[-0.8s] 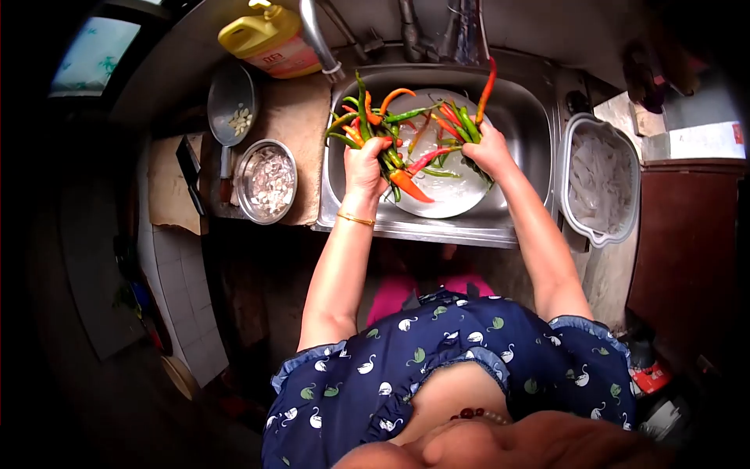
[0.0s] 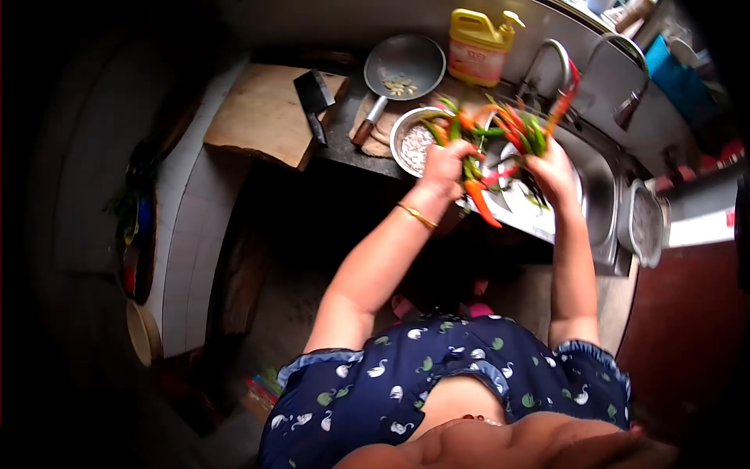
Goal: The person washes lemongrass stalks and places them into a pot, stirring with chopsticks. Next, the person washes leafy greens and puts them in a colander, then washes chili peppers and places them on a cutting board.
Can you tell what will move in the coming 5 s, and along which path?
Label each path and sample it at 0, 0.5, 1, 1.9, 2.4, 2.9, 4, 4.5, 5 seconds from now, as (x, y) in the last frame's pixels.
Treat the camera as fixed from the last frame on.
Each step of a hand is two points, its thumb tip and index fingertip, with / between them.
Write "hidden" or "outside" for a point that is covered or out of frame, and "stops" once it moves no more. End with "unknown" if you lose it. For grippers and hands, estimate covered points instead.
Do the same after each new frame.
large bunch of red and green chili peppers: (486, 141) (289, 85) (234, 89) (246, 102) (248, 96) (241, 95) stops
single green chili pepper: hidden (352, 128) (352, 128) (352, 128) (352, 128) (352, 128) (353, 110) (280, 92) hidden
left hand: (472, 143)/(476, 141) (268, 85)/(273, 72) (222, 88)/(227, 85) (230, 95)/(235, 90) (233, 99)/(233, 88) (225, 102)/(222, 91) (225, 134)/(225, 124) (234, 137)/(236, 127) (236, 138)/(239, 128)
right hand: (524, 155)/(521, 130) (292, 72)/(298, 52) (229, 83)/(232, 72) (240, 92)/(244, 101) (239, 113)/(255, 105) (232, 105)/(249, 102) (351, 121)/(359, 115) (280, 104)/(287, 101) (327, 102)/(338, 90)

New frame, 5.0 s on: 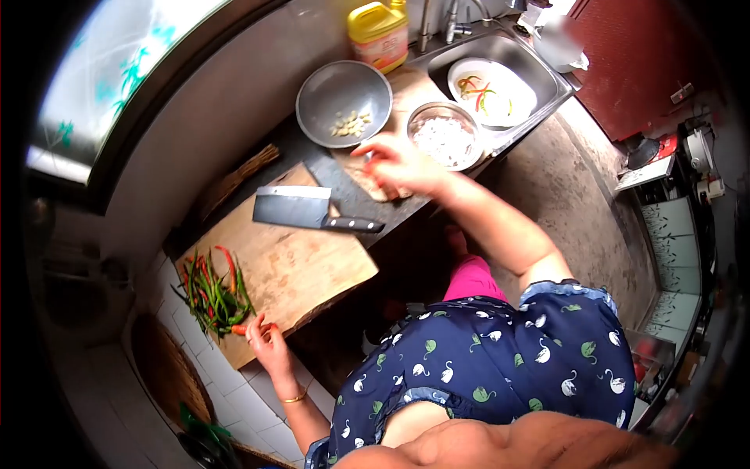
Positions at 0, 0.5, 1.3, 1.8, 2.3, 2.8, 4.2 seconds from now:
small bunch of red and green chili peppers: (476, 91) (476, 91) (476, 91) (475, 87) (495, 86) (500, 121) (235, 282)
left hand: (272, 326)/(263, 315) (357, 245)/(349, 235) (383, 197)/(374, 189) (392, 187)/(385, 182) (396, 183)/(388, 178) (394, 197)/(385, 190) (241, 303)/(224, 293)
right hand: (372, 170)/(359, 153) (477, 101)/(479, 101) (508, 98)/(502, 98) (483, 93)/(476, 88) (496, 92)/(491, 89) (508, 124)/(497, 122) (235, 274)/(241, 262)

